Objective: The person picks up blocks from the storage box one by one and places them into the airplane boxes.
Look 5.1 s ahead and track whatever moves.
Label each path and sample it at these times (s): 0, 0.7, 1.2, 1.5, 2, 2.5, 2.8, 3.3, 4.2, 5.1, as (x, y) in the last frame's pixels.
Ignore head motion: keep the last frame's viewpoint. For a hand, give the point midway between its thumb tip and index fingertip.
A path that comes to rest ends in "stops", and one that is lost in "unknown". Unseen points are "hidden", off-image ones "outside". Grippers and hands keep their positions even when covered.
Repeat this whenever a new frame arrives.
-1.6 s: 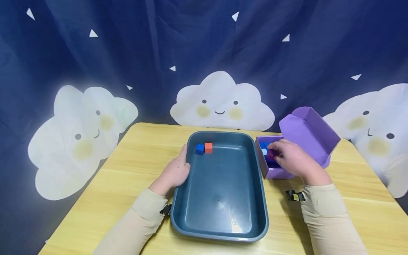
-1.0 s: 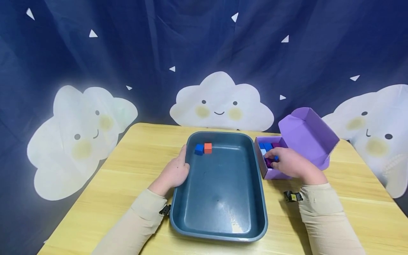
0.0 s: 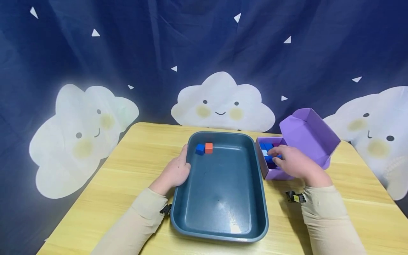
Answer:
orange cube block: (209, 148) (209, 148) (209, 148) (208, 150) (208, 154) (211, 159) (212, 160) (229, 144) (275, 155) (276, 163)
right hand: (270, 158) (234, 148) (207, 151) (205, 152) (207, 155) (210, 159) (209, 160) (227, 144) (275, 156) (275, 164)

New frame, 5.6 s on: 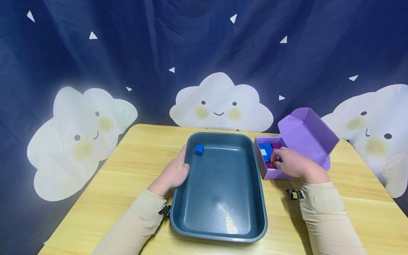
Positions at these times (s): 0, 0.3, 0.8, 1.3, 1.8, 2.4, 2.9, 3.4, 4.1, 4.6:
blue cube block: (199, 149) (199, 149) (199, 149) (199, 149) (199, 149) (200, 153) (206, 154) (209, 155) (240, 142) (278, 149)
right hand: (274, 164) (275, 163) (270, 153) (224, 143) (198, 151) (197, 154) (204, 157) (205, 156) (237, 140) (274, 154)

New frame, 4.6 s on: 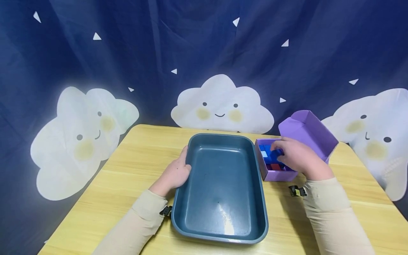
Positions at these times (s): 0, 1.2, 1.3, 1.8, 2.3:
right hand: (275, 155) (280, 163) (280, 163) (282, 167) (281, 170)

